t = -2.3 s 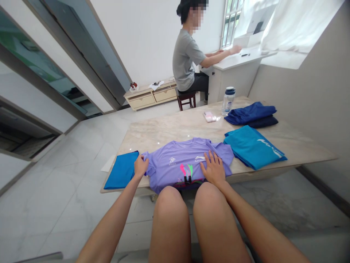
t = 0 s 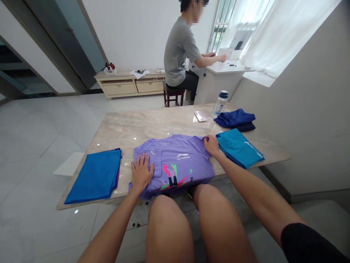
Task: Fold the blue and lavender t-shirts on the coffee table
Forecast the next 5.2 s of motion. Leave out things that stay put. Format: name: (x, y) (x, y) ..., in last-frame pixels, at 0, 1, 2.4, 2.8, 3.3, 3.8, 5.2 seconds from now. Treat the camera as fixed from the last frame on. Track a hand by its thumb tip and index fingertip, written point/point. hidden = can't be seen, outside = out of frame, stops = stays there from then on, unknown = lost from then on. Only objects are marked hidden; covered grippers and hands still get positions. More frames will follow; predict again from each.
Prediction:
lavender t-shirt: (174, 165) (169, 165) (169, 146) (174, 157) (173, 162) (174, 163) (186, 166)
left hand: (151, 164)/(148, 155) (152, 164)/(149, 154) (137, 110)/(134, 110) (136, 153)/(132, 153) (148, 184)/(149, 183) (153, 164)/(152, 158) (176, 159)/(176, 159)
right hand: (205, 138)/(204, 138) (183, 152)/(181, 149) (187, 99)/(189, 102) (204, 140)/(204, 140) (203, 174)/(200, 174) (196, 156)/(192, 151) (238, 146)/(232, 147)

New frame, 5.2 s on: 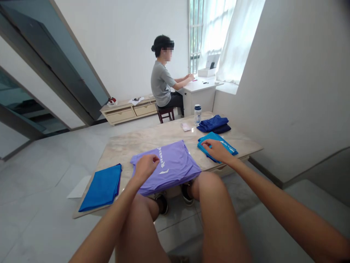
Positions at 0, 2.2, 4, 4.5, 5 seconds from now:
lavender t-shirt: (167, 167) (157, 176) stops
left hand: (158, 162)/(159, 163) (151, 185)/(152, 183) (143, 184)/(142, 189) stops
right hand: (203, 145)/(200, 147) (150, 156)/(151, 157) unknown

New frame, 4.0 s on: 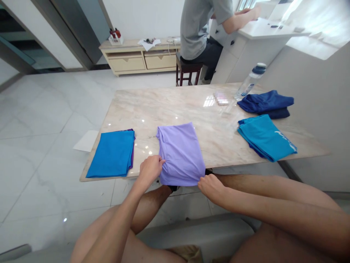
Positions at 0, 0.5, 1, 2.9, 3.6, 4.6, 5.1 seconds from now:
lavender t-shirt: (181, 154) (179, 151) (180, 155) (176, 158) (170, 139) (185, 156) (185, 157)
left hand: (163, 161)/(161, 165) (163, 161)/(160, 168) (162, 161)/(160, 165) (166, 157)/(162, 160) (153, 139)/(141, 131) (162, 150)/(155, 150) (164, 153)/(163, 155)

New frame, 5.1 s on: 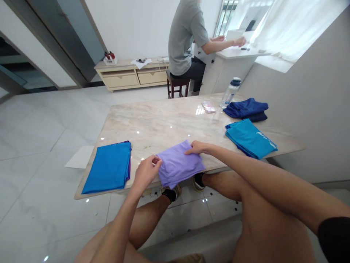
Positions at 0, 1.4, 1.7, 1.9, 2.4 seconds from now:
lavender t-shirt: (179, 164) (244, 134) stops
right hand: (182, 154)/(188, 152) (271, 176)/(270, 178) (255, 194)/(252, 193) (231, 194)/(230, 197) (239, 211)/(236, 216)

